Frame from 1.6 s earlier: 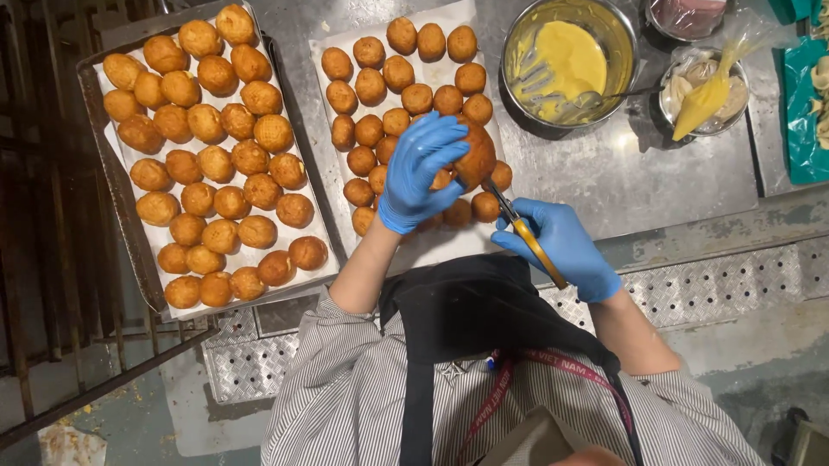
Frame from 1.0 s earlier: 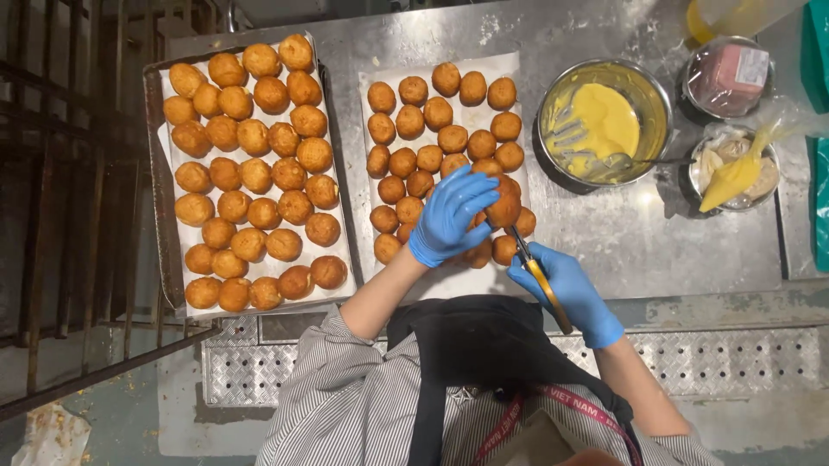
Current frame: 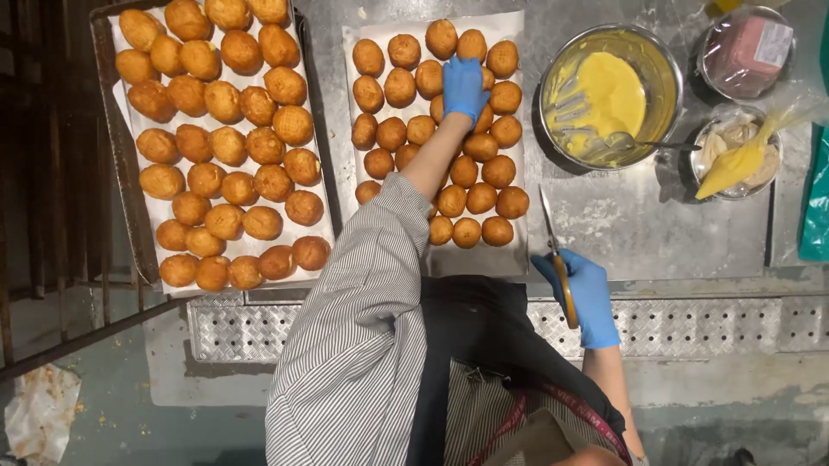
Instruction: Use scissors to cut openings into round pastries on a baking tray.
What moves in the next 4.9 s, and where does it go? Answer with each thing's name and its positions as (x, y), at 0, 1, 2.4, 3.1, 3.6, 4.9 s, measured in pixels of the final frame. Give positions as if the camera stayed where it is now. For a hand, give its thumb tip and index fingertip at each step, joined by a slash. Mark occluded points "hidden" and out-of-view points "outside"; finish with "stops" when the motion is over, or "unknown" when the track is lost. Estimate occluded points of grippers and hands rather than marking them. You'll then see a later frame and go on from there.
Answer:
yellow-handled scissors: (557, 256) (493, 294) (479, 286) (505, 271) (511, 270) (521, 273)
round golden pastry: (364, 131) (409, 175) (435, 226) (365, 123) (370, 131) hidden
left hand: (484, 89)/(477, 69) (436, 201)/(386, 149) (427, 231)/(434, 221) (365, 133)/(357, 112) (372, 144)/(364, 123) (399, 156)/(393, 125)
right hand: (538, 263)/(546, 271) (470, 307)/(478, 305) (459, 295)/(473, 301) (489, 285)/(503, 297) (492, 277)/(514, 303) (504, 279)/(522, 302)

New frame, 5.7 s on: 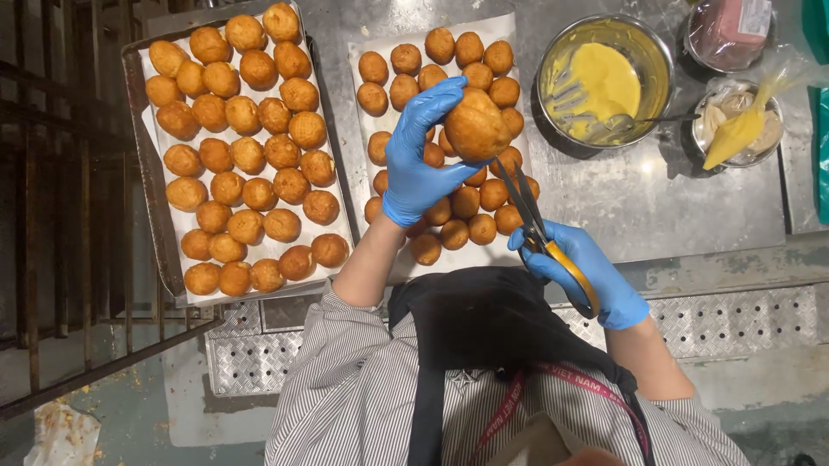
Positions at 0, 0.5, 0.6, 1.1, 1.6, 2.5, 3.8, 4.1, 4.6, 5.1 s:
yellow-handled scissors: (540, 239) (537, 245) (535, 239) (539, 237) (551, 226) (561, 229) (568, 229) (567, 231) (527, 226) (538, 235)
round golden pastry: (475, 126) (492, 153) (499, 160) (498, 167) (435, 92) (401, 122) stops
round golden pastry: (421, 128) (421, 128) (421, 128) (421, 128) hidden hidden (425, 141) (429, 135) (484, 130) (489, 141)
left hand: (490, 154)/(458, 100) (495, 167)/(479, 131) (495, 170)/(494, 148) (485, 164)/(493, 152) (425, 111)/(421, 76) (434, 128)/(425, 114) (428, 143)/(422, 133) (435, 144)/(428, 125) (493, 176)/(473, 98) (497, 171)/(475, 121)
right hand: (526, 259)/(514, 252) (515, 257)/(519, 258) (507, 253)/(516, 258) (514, 249)/(523, 248) (528, 240)/(545, 244) (540, 233)/(563, 250) (547, 230)/(565, 250) (545, 237)/(561, 253) (511, 237)/(504, 229) (515, 247)/(525, 250)

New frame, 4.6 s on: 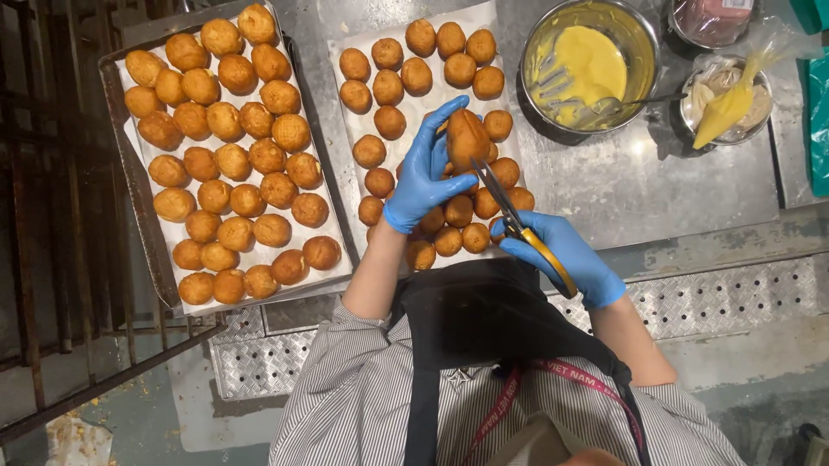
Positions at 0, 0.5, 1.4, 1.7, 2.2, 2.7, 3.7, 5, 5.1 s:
yellow-handled scissors: (519, 228) (530, 238) (526, 231) (527, 242) (540, 227) (559, 224) (545, 240) (587, 239) (586, 242)
round golden pastry: (466, 140) (469, 153) (481, 178) (492, 198) (419, 107) (412, 110) stops
round golden pastry: (435, 118) (435, 118) (435, 118) (435, 118) (435, 118) (443, 120) (516, 147) (446, 109) (443, 107)
left hand: (481, 180)/(456, 101) (485, 175)/(459, 127) (470, 171)/(475, 171) (481, 205)/(490, 200) (414, 104)/(414, 93) (433, 140)/(450, 115) (514, 160)/(487, 118) (482, 90)/(477, 71) (492, 81)/(499, 63)
right hand: (503, 240)/(496, 232) (508, 251)/(517, 253) (505, 246)/(530, 252) (511, 263)/(534, 265) (524, 243)/(542, 245) (540, 234)/(554, 239) (519, 255)/(532, 258) (568, 252)/(578, 256) (566, 253)/(576, 255)

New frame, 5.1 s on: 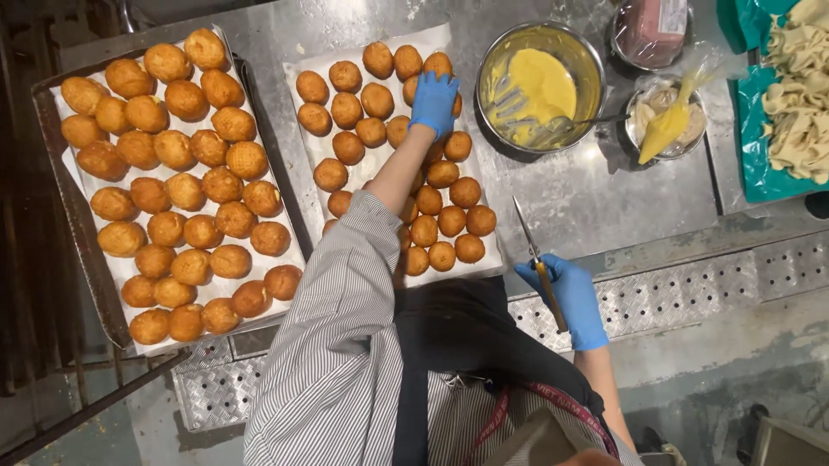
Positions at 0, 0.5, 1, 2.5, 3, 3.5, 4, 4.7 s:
yellow-handled scissors: (539, 263) (526, 256) (479, 271) (529, 235) (562, 258) (542, 255) (524, 255) (548, 266)
round golden pastry: (413, 91) (413, 91) (413, 91) (413, 91) (420, 94) (431, 98) (411, 94) (413, 101)
round golden pastry: (449, 104) (441, 121) (407, 186) (456, 127) (444, 102) stops
left hand: (447, 101)/(453, 84) (445, 139)/(421, 106) (424, 205)/(393, 166) (443, 137)/(452, 114) (439, 97)/(432, 80) (441, 119)/(421, 83) (428, 117)/(403, 75) (458, 146)/(457, 132)
right hand: (521, 274)/(531, 275) (504, 267)/(507, 257) (465, 285)/(465, 285) (510, 244)/(529, 249) (542, 266)/(551, 272) (523, 267)/(532, 271) (503, 267)/(517, 268) (528, 274)/(536, 276)

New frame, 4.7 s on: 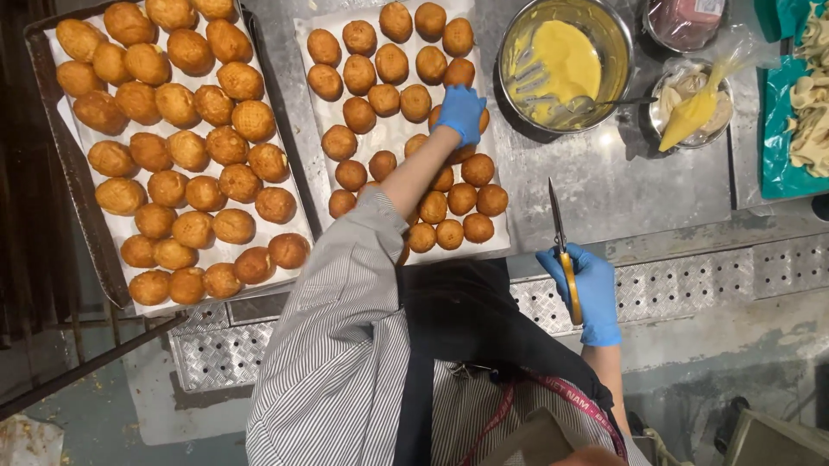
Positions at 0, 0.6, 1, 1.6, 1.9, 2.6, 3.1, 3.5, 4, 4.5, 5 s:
yellow-handled scissors: (562, 251) (523, 241) (519, 240) (520, 235) (547, 233) (564, 239) (518, 245) (519, 233) (510, 234) (543, 221) (555, 224)
round golden pastry: (475, 118) (466, 134) (479, 170) (492, 183) (476, 115) (477, 106) stops
round golden pastry: (440, 119) (440, 119) (440, 119) (440, 119) (445, 116) (456, 109) (463, 158) (488, 172) (498, 178) (454, 120) (449, 118)
left hand: (473, 122)/(473, 108) (480, 155)/(459, 105) (481, 188)/(473, 149) (475, 177)/(489, 169) (470, 126)/(478, 98) (460, 121)/(457, 87) (471, 161)/(454, 121) (479, 176)/(471, 144) (469, 185)/(482, 172) (446, 125)/(450, 107) (466, 137)/(467, 135)
right hand: (541, 258)/(549, 261) (503, 253)/(497, 258) (496, 253)/(504, 252) (498, 247)/(516, 253) (525, 238)/(548, 256) (542, 244)/(549, 253) (494, 258)/(507, 267) (491, 245)/(508, 248) (494, 250)/(497, 256) (522, 234)/(534, 228) (534, 230)/(544, 237)

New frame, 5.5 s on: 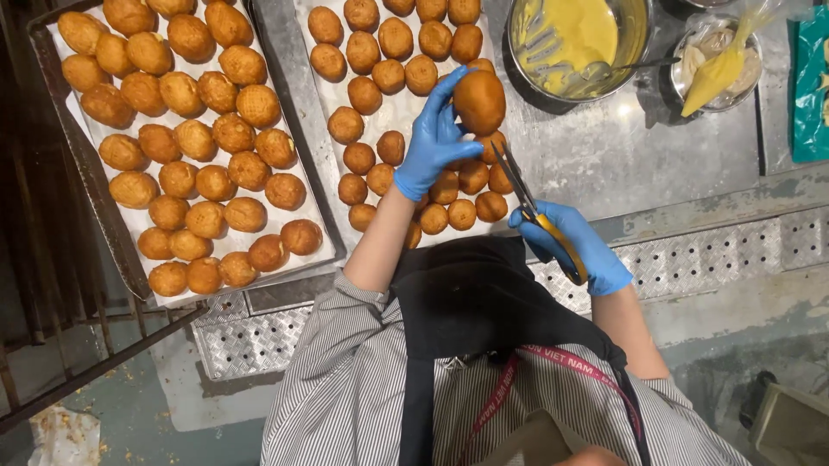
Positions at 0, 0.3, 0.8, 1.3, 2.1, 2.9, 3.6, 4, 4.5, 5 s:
yellow-handled scissors: (532, 214) (538, 221) (533, 221) (536, 213) (586, 208) (517, 222) (519, 222) (527, 212) (557, 202) (541, 195)
round golden pastry: (479, 101) (476, 109) (502, 149) (502, 148) (492, 108) stops
round golden pastry: (430, 128) (430, 128) (430, 128) (430, 128) (432, 128) (459, 124) (471, 147) (496, 150) (466, 123) (463, 125)
left hand: (481, 151)/(463, 74) (483, 151)/(466, 76) (506, 176)/(497, 129) (493, 154)/(508, 140) (437, 131)/(427, 118) (472, 151)/(448, 96) (464, 152)/(476, 143) (476, 156)/(505, 139) (466, 137)/(464, 105) (404, 160)/(385, 140)
right hand: (519, 230)/(513, 224) (527, 237)/(515, 234) (511, 233)/(517, 243) (516, 224)/(530, 227) (566, 213)/(575, 230) (510, 243)/(494, 225) (501, 238)/(509, 233) (511, 223)/(515, 231) (539, 210)/(550, 223) (520, 203)/(534, 214)

